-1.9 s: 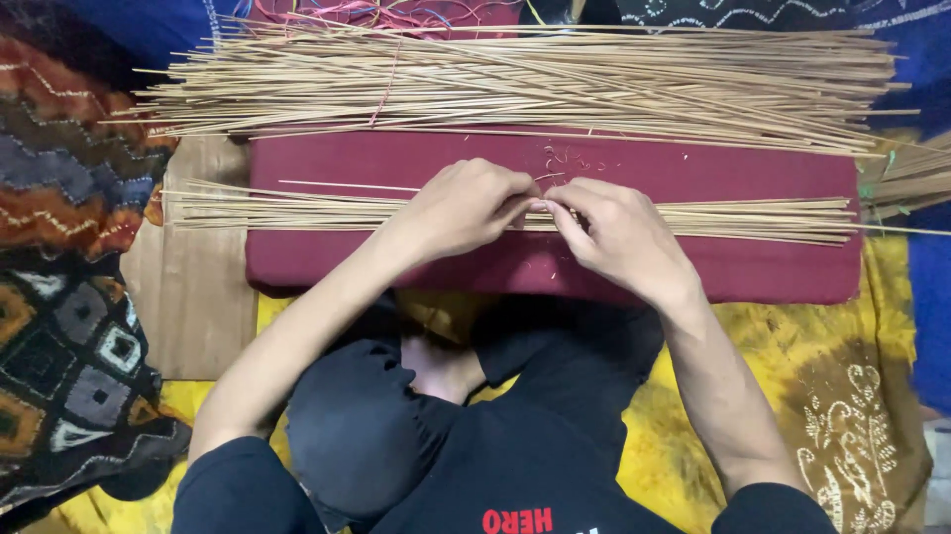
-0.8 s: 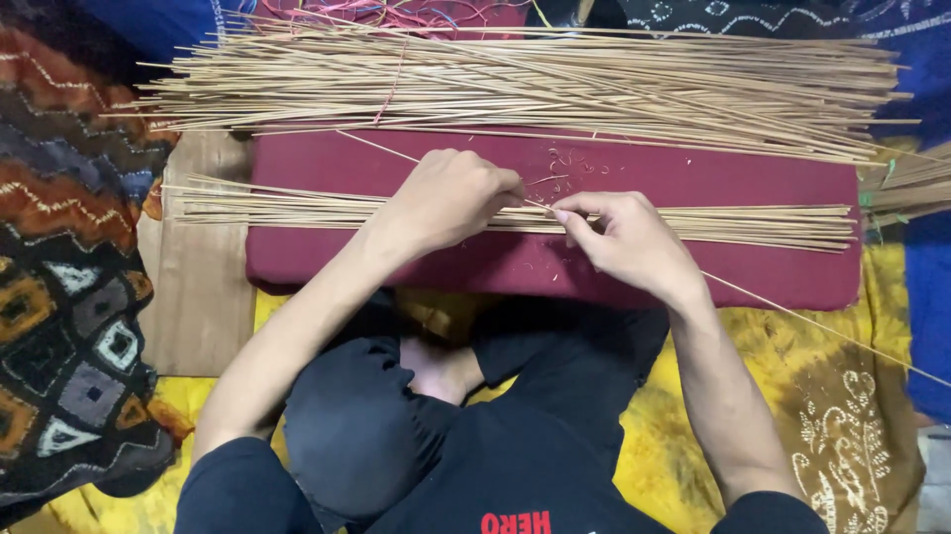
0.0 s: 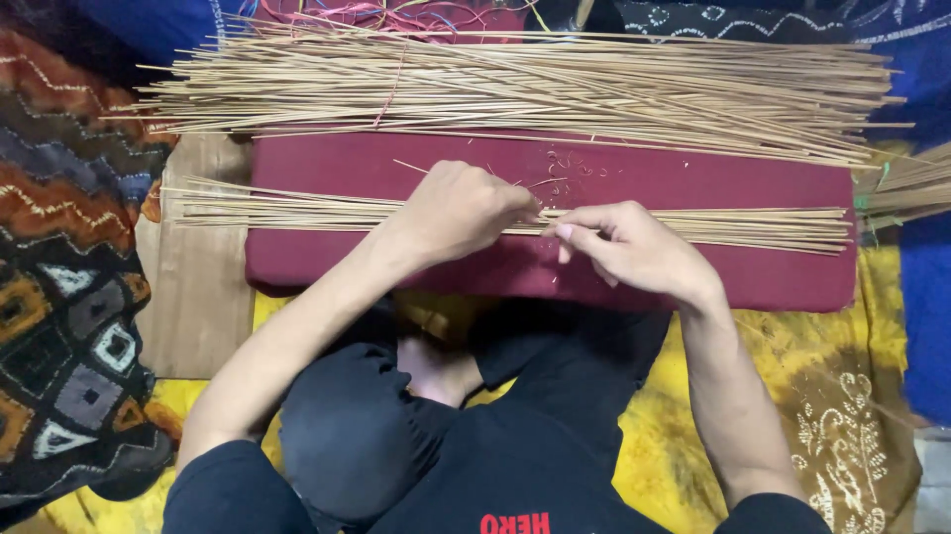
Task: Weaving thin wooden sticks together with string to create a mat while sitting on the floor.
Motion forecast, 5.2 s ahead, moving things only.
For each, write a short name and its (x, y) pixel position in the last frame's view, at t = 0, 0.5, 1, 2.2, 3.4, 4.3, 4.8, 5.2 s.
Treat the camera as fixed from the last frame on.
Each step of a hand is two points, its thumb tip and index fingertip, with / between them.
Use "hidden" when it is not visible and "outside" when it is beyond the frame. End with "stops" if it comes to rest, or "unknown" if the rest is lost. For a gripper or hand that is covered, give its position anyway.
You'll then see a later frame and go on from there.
thin wooden stick: (710, 294) (743, 309) (759, 302) (767, 259) (772, 228) (766, 232) (761, 236) (729, 229)
left hand: (519, 214)/(518, 216) (510, 222)/(508, 229) (499, 207)/(504, 213) (473, 208)/(481, 211) (473, 206)/(482, 205) (483, 202)/(495, 200) (474, 184)/(478, 163) (465, 171)/(477, 161)
right hand: (582, 233)/(558, 245) (583, 243)/(558, 244) (586, 234)/(562, 241) (561, 218)/(536, 221) (566, 211)/(547, 209) (531, 213)/(514, 214) (555, 194)/(540, 190) (556, 197)/(535, 188)

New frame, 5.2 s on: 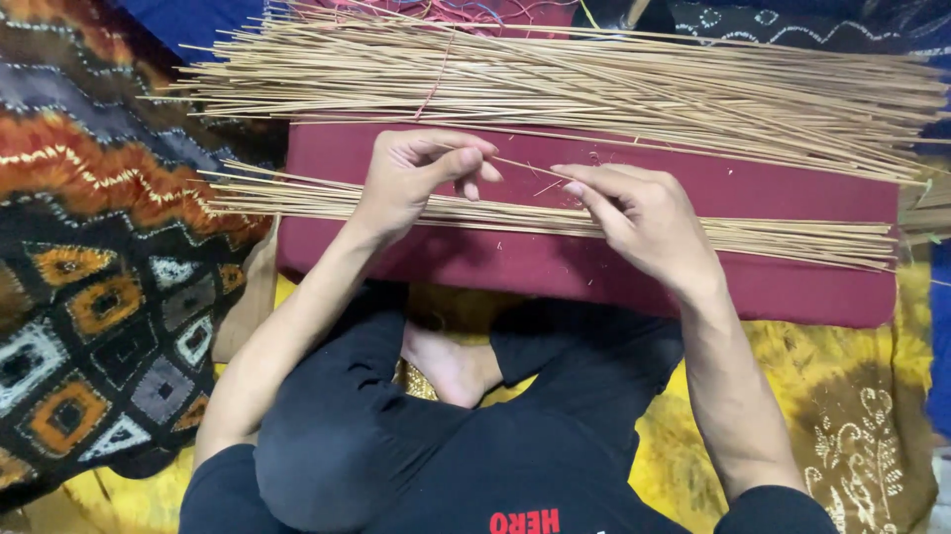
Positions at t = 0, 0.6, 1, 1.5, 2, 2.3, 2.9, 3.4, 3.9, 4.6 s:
thin wooden stick: (750, 230) (673, 218) (633, 194) (545, 187) (417, 179) (371, 167) (334, 157) (338, 135) (323, 155) (323, 147)
left hand: (482, 160)/(495, 150) (508, 180)/(519, 172) (488, 149)/(501, 141) (520, 190)/(529, 178) (528, 200)/(539, 192) (537, 205)/(549, 193) (523, 186)/(533, 173) (530, 175)/(540, 163) (544, 202)/(558, 196) (536, 181)/(544, 165)
right hand: (573, 191)/(552, 180) (572, 192)/(560, 183) (589, 187)/(572, 182) (576, 201)/(560, 191) (564, 202)/(548, 195) (566, 205)/(550, 197) (596, 201)/(582, 194) (614, 187)/(599, 189) (602, 205)/(590, 196) (652, 193)/(637, 194)

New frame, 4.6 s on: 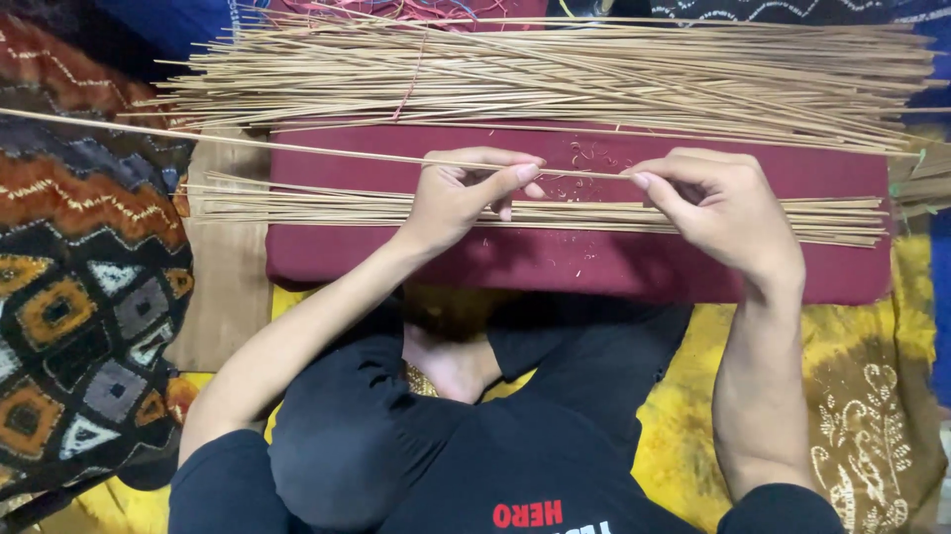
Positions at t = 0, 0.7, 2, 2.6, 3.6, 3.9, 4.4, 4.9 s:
thin wooden stick: (312, 150) (326, 152) (321, 130) (295, 191) hidden hidden hidden hidden
left hand: (529, 174)/(536, 157) (562, 173)/(574, 162) (563, 238)/(582, 223) (536, 202)/(569, 193) (495, 199)/(500, 197) (495, 199)/(498, 192) (496, 199)/(492, 188) (474, 127)/(487, 104)
right hand: (646, 181)/(631, 183) (646, 180)/(627, 183) (675, 169)/(663, 161) (596, 213)/(590, 189) (626, 204)/(619, 197) (620, 208)/(615, 203) (626, 209)/(620, 207) (638, 142)/(632, 128)

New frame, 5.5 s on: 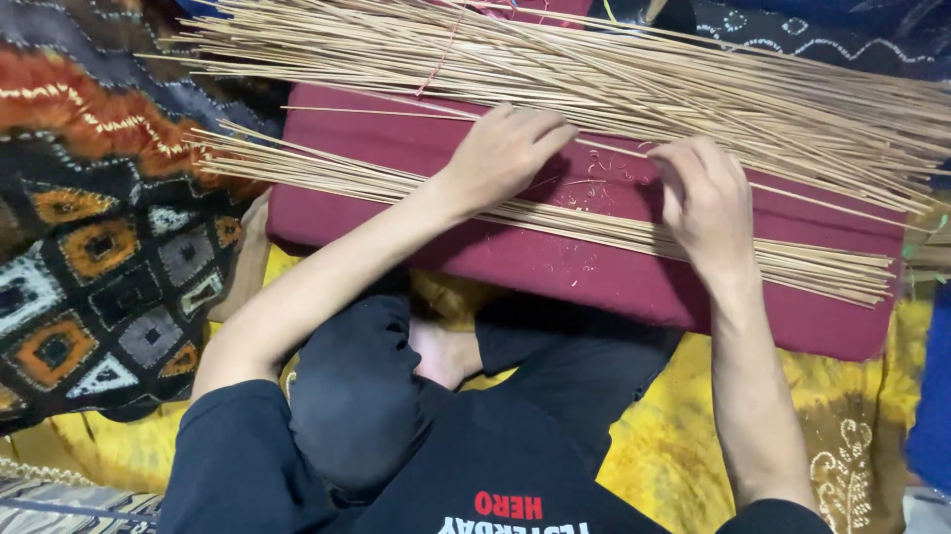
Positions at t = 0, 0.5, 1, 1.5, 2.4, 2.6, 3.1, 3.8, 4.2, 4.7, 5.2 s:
thin wooden stick: (617, 150) (576, 171) (455, 191) (473, 187) (435, 171) (443, 175) (439, 169) (430, 168) (440, 168) (422, 180) (432, 181)
left hand: (558, 146)/(568, 124) (569, 176)/(588, 172) (598, 217)/(615, 209) (556, 198)/(579, 205) (555, 206)/(535, 195) (549, 203)/(533, 198) (546, 203)/(538, 198) (539, 193)/(520, 190) (535, 192)/(517, 190) (547, 200)/(540, 206) (552, 197)/(542, 206)
right hand: (662, 174)/(654, 152) (643, 199)/(634, 191) (647, 216)/(644, 211) (679, 218)/(677, 210) (654, 215)/(647, 210) (652, 217)/(645, 214) (653, 210)/(646, 205) (634, 203)/(628, 198) (628, 203)/(621, 197) (609, 210)/(597, 200) (607, 208)/(587, 199)

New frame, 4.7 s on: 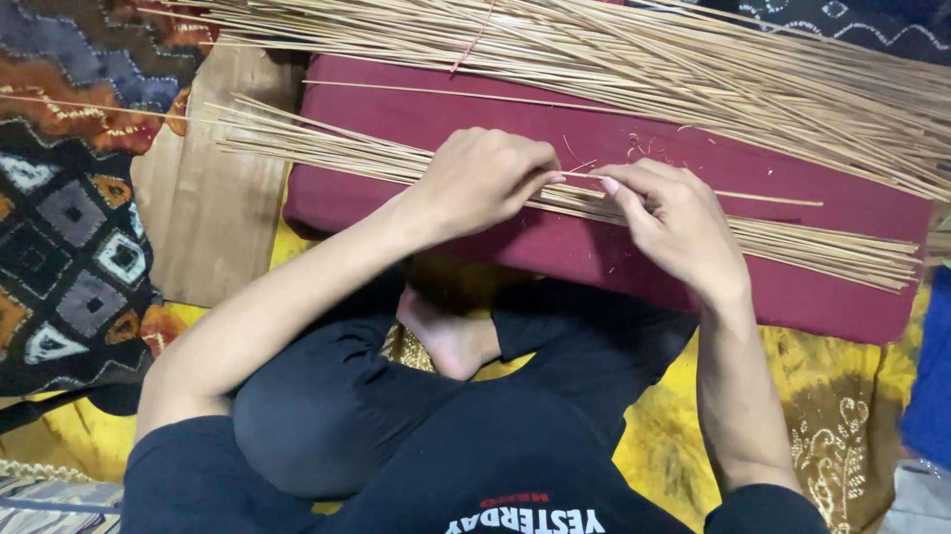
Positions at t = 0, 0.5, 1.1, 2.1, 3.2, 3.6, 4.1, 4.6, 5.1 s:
thin wooden stick: (416, 153) (426, 154) (340, 137) (391, 148) (424, 133) (418, 143) (422, 135) (417, 135) (405, 140)
left hand: (548, 177)/(540, 182) (553, 174)/(542, 182) (561, 186)/(558, 192) (552, 178)/(547, 181) (530, 159)/(532, 157) (552, 164)/(554, 164) (517, 151)/(540, 147) (527, 152)/(536, 151) (526, 151)/(530, 156)
right hand: (612, 188)/(599, 178) (610, 186)/(589, 176) (599, 201)/(576, 185) (621, 189)/(613, 179) (691, 182)/(700, 176) (696, 190)/(700, 178) (723, 188)/(727, 169) (726, 188)/(732, 169) (732, 187)/(741, 166)

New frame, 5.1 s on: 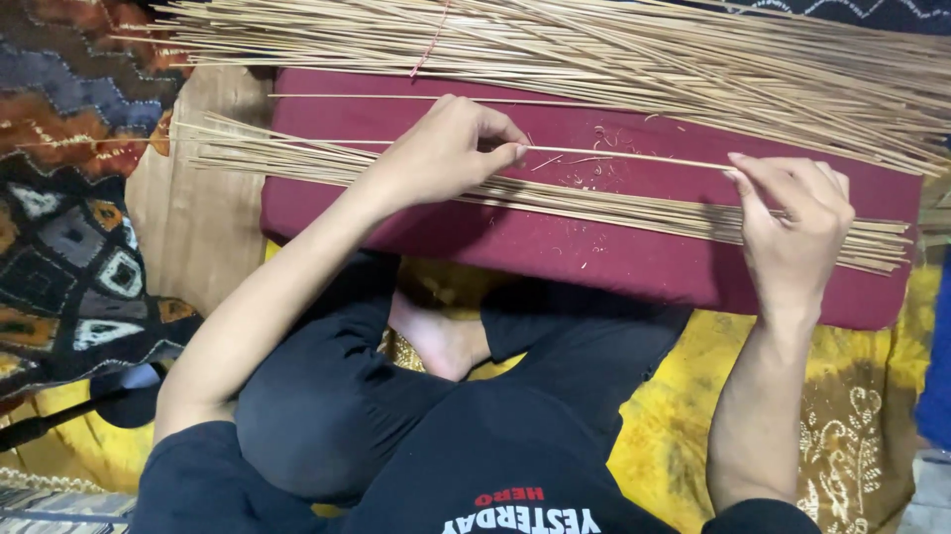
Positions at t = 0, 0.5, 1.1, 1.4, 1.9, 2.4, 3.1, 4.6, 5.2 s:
thin wooden stick: (394, 142) (420, 142) (423, 143) (424, 139) (403, 143) (363, 133) (349, 145) (346, 151) (333, 146)
left hand: (514, 149)/(519, 154) (532, 160)/(544, 161) (534, 168)/(538, 179) (535, 167)/(539, 176) (549, 165)/(553, 173) (575, 172)/(577, 170) (590, 177)/(595, 179) (591, 189)/(576, 196) (581, 185)/(586, 193)
right hand: (729, 178)/(736, 156) (643, 196)/(664, 161) (646, 176)/(641, 169) (638, 175)/(631, 167) (661, 171)/(658, 159) (648, 176)/(646, 164) (656, 180)/(645, 173) (660, 185)/(656, 178) (661, 196)/(658, 184)

